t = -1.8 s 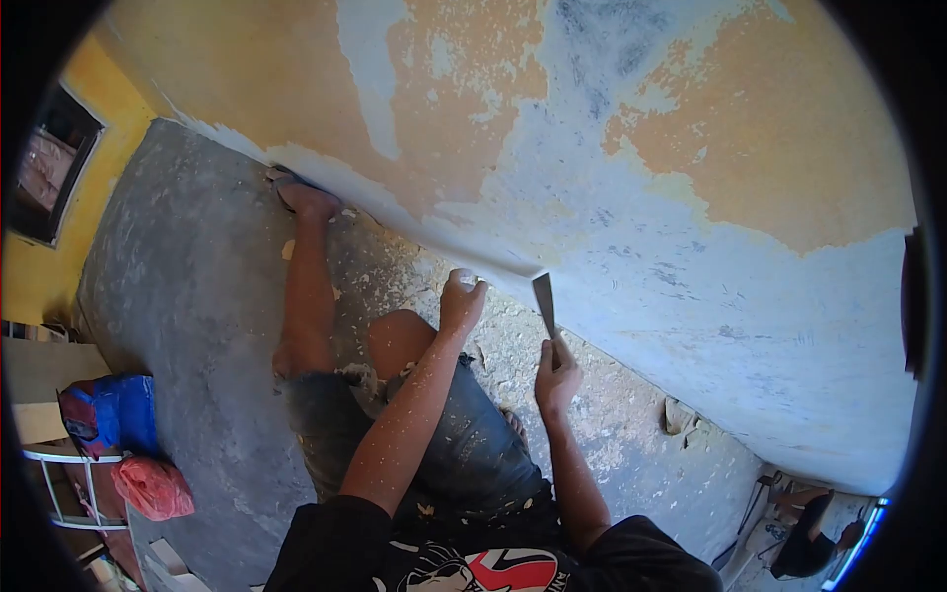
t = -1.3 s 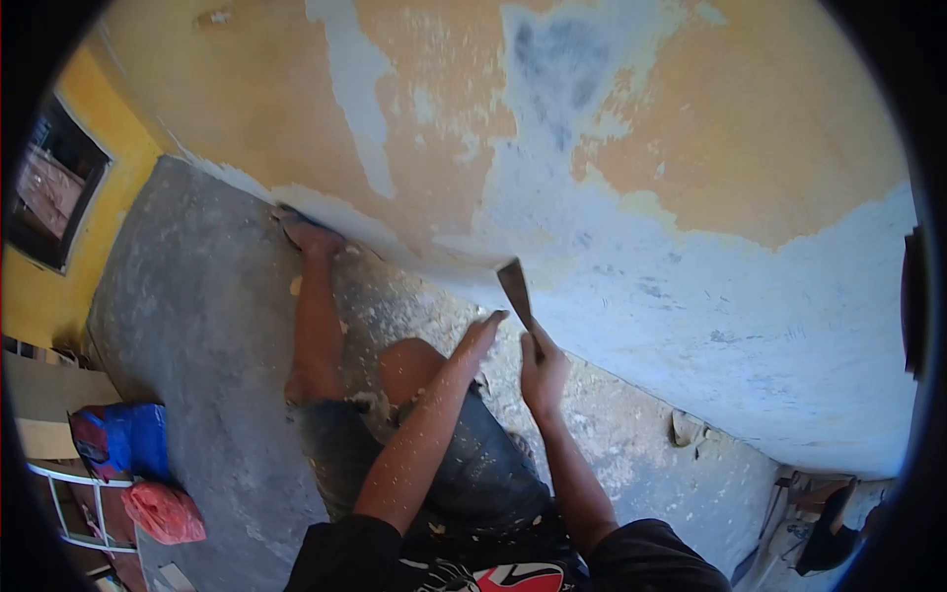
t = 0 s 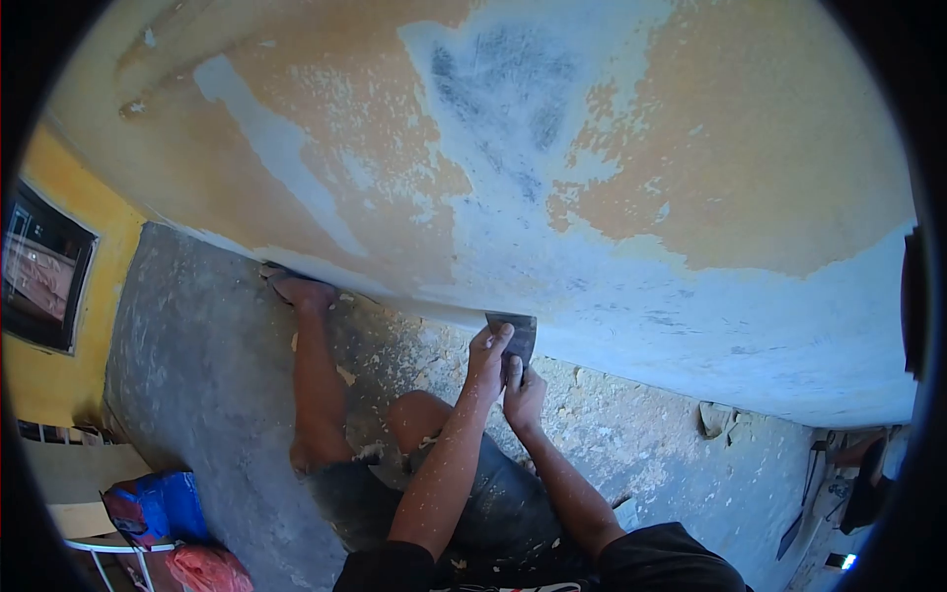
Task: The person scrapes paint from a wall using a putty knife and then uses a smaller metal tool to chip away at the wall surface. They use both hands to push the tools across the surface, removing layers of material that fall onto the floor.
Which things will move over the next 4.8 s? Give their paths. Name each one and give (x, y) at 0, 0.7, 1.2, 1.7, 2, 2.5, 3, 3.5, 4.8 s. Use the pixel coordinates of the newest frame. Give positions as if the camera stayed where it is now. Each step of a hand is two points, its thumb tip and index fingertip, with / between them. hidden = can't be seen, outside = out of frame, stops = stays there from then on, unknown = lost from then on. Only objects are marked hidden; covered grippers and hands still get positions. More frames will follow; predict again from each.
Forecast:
metal putty knife: (516, 346) (519, 345) (515, 349) (528, 361) (562, 375) (574, 371) (584, 369) (562, 357) (583, 364)
left hand: (508, 324)/(513, 327) (507, 328)/(513, 326) (501, 328)/(506, 326) (506, 325)/(516, 322) (540, 340)/(561, 335) (554, 340)/(573, 340) (556, 341)/(570, 329) (535, 331)/(556, 328) (553, 339)/(577, 342)
right hand: (515, 358)/(510, 370) (517, 360)/(516, 368) (510, 364)/(510, 378) (531, 398)/(540, 389) (545, 456)/(570, 426) (583, 439)/(590, 406) (607, 416)/(609, 393) (580, 406)/(585, 382) (599, 407)/(603, 385)

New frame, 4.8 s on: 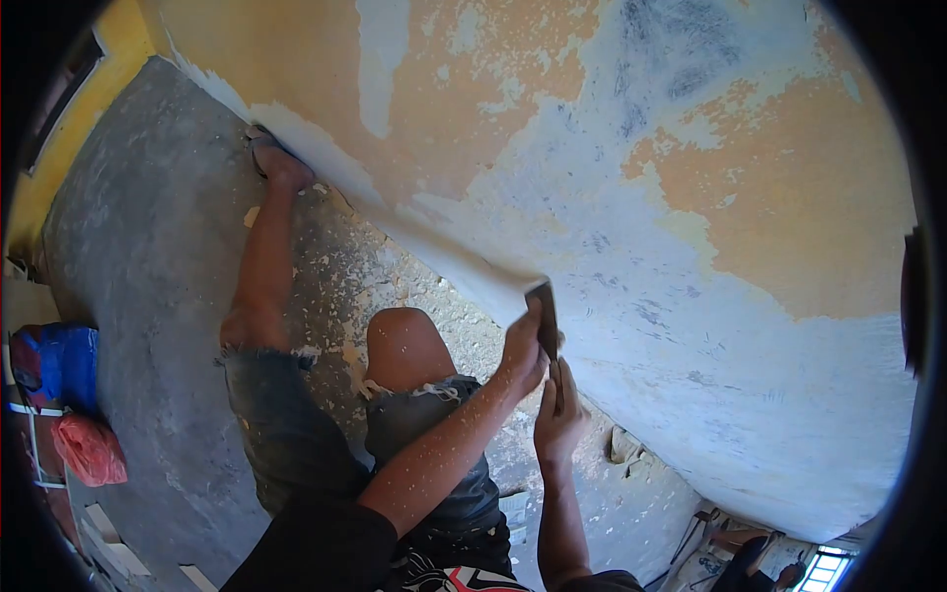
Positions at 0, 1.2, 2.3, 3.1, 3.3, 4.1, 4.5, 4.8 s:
metal putty knife: (550, 333) (526, 328) (519, 325) (529, 324) (526, 318) (513, 309) (526, 324) (509, 312)
left hand: (529, 298)/(550, 311) (511, 291)/(529, 314) (501, 287)/(520, 321) (511, 289)/(527, 318) (506, 281)/(527, 314) (493, 269)/(512, 302) (501, 265)/(522, 293) (484, 250)/(511, 278)
right hand: (553, 380)/(564, 360) (527, 373)/(536, 355) (521, 372)/(529, 352) (527, 372)/(535, 355) (524, 366)/(533, 347) (513, 354)/(521, 335) (522, 362)/(530, 342) (506, 356)/(511, 339)

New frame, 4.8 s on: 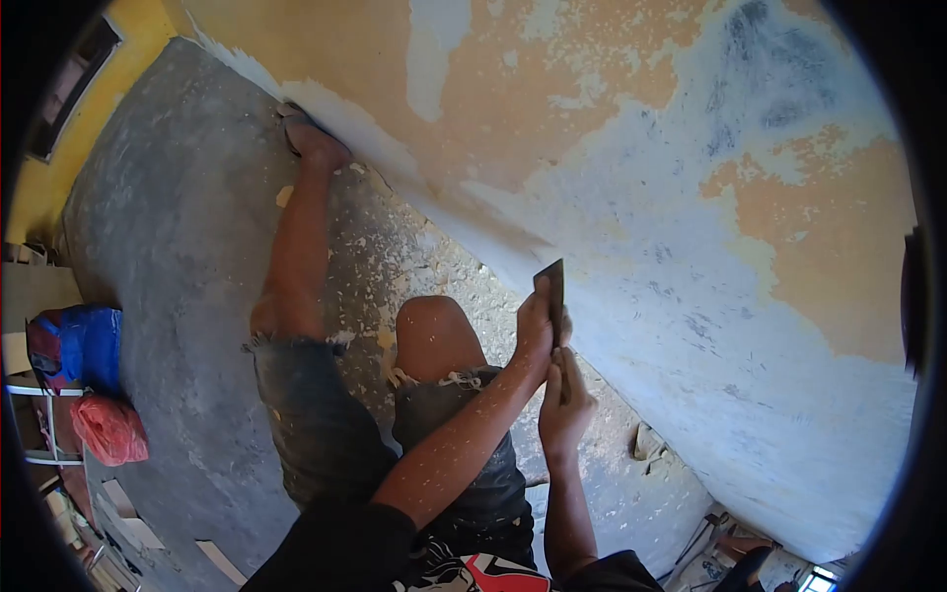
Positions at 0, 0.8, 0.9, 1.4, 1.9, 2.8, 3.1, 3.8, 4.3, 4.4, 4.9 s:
metal putty knife: (556, 311) (566, 309) (561, 303) (565, 294) (518, 287) (522, 274) (530, 258) (521, 275) (540, 263) (541, 285) (541, 285)
left hand: (534, 244)/(560, 275) (549, 265)/(565, 301) (545, 251)/(561, 290) (548, 242)/(565, 277) (505, 237)/(517, 254) (526, 254)/(529, 259) (535, 237)/(538, 244) (528, 254)/(530, 260) (548, 231)/(551, 238) (549, 256)/(553, 262) (551, 252)/(555, 262)
right hand: (551, 357)/(556, 338) (563, 361)/(572, 340) (556, 351)/(567, 331) (560, 349)/(571, 329) (513, 341)/(526, 317) (502, 300)/(516, 286) (513, 287)/(533, 270) (501, 302)/(508, 295) (525, 289)/(530, 279) (527, 314)/(532, 305) (519, 316)/(533, 300)

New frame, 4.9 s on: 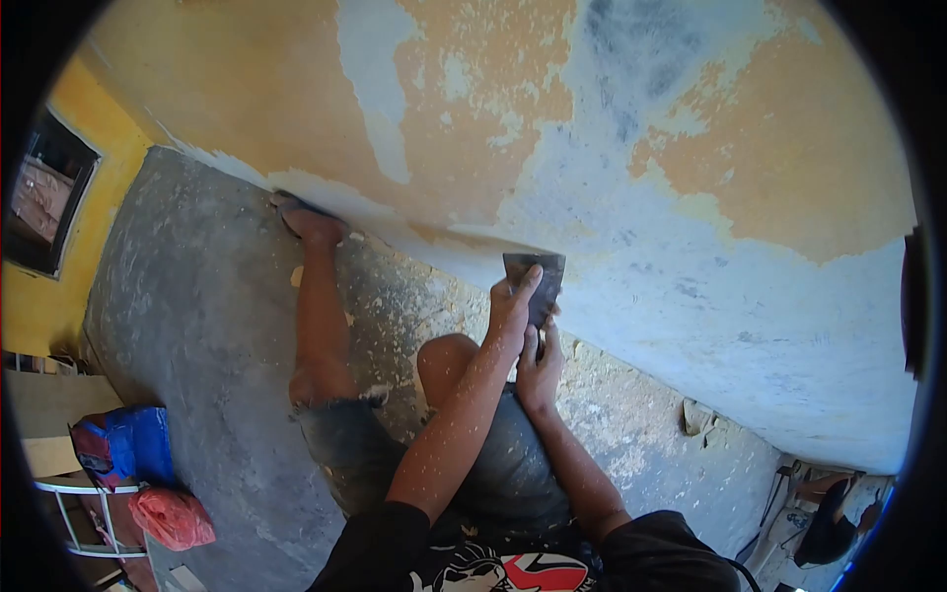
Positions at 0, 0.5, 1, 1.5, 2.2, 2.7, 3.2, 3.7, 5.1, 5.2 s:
metal putty knife: (540, 297) (547, 303) (584, 348) (695, 486) (577, 360) (554, 396) (451, 351) (512, 261) (584, 245) (586, 249)
left hand: (538, 266)/(546, 274) (544, 273)/(554, 280) (516, 296)/(535, 295) (301, 505)/(310, 481) (283, 422)/(287, 406) (300, 309)/(309, 299) (259, 357)/(301, 227) (556, 304)/(473, 321) (532, 329)/(464, 305) (559, 291)/(489, 277)
right hand: (529, 330)/(539, 312) (541, 331)/(548, 316) (593, 388)/(600, 372) (701, 496)/(712, 456) (618, 327)/(601, 327) (529, 429)/(529, 397) (389, 343)/(429, 302) (426, 246)/(446, 239) (526, 197)/(528, 251) (527, 184)/(529, 232)

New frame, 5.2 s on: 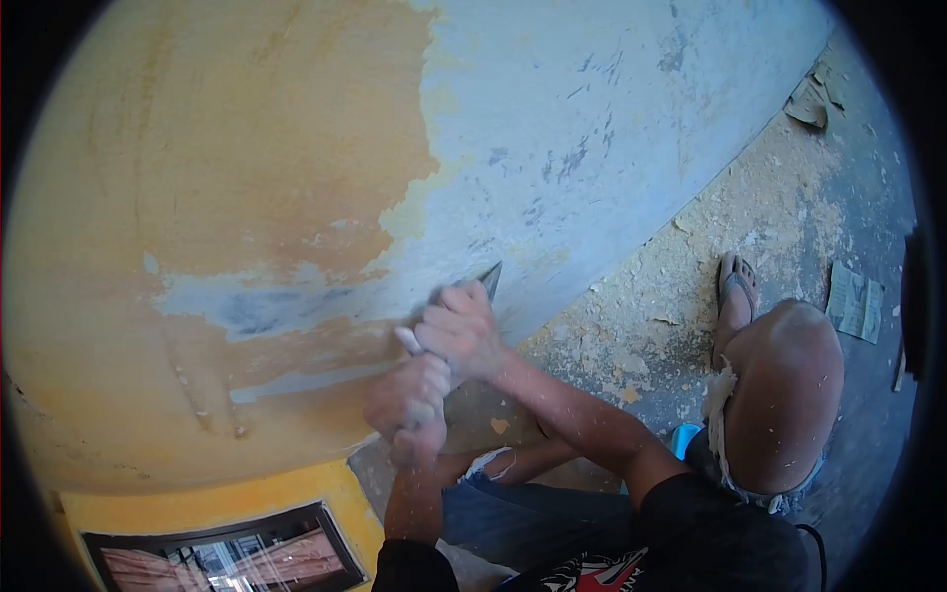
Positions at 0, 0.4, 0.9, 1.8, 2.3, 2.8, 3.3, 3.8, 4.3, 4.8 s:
metal putty knife: (465, 305) (446, 316) (445, 309) (447, 310) (461, 305) (448, 324) (452, 308) (469, 310) (473, 311) (484, 302)
left hand: (414, 418)/(419, 426) (430, 393)/(427, 407) (428, 439)/(424, 425) (436, 455)/(432, 462) (452, 450)/(443, 445) (461, 450)/(440, 436) (450, 405)/(447, 418) (471, 429)/(453, 430) (492, 458)/(466, 449) (490, 445)/(474, 430)
right hand: (401, 335)/(436, 348) (384, 384)/(406, 385) (394, 372)/(382, 365) (398, 354)/(408, 356) (401, 355)/(426, 360) (393, 366)/(426, 375) (404, 372)/(395, 364) (420, 354)/(420, 351) (422, 362)/(457, 367) (429, 349)/(458, 352)

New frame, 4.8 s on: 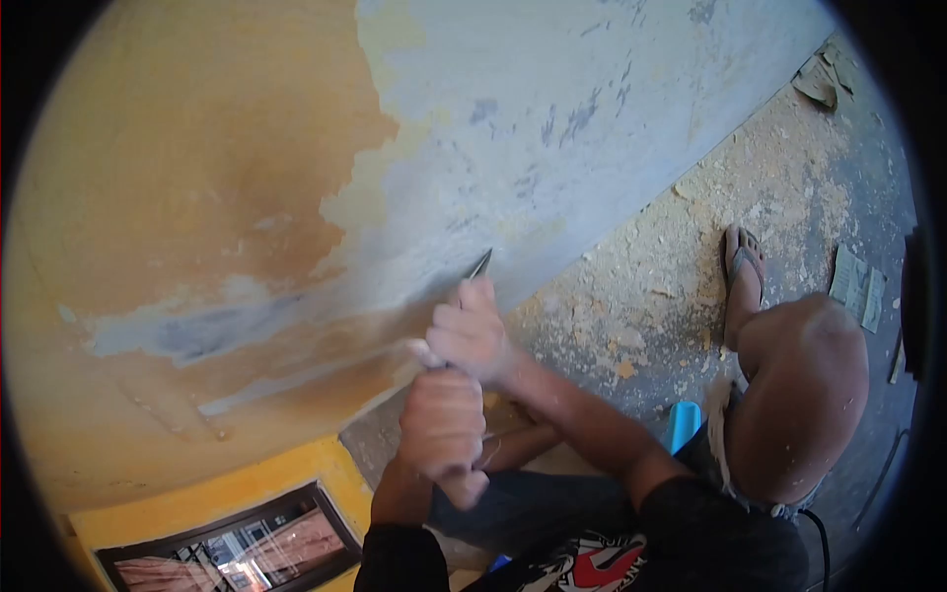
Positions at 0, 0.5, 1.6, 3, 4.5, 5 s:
metal putty knife: (468, 293) (482, 283) (480, 292) (488, 288) (483, 274) (500, 263)
left hand: (482, 470)/(463, 447) (490, 442)/(462, 427) (484, 433)/(460, 424) (510, 464)/(475, 448) (479, 483)/(468, 441) (500, 418)/(478, 421)
right hand: (405, 350)/(440, 351) (418, 322)/(452, 332) (425, 329)/(449, 337) (429, 340)/(462, 350) (416, 330)/(452, 339) (437, 299)/(462, 306)

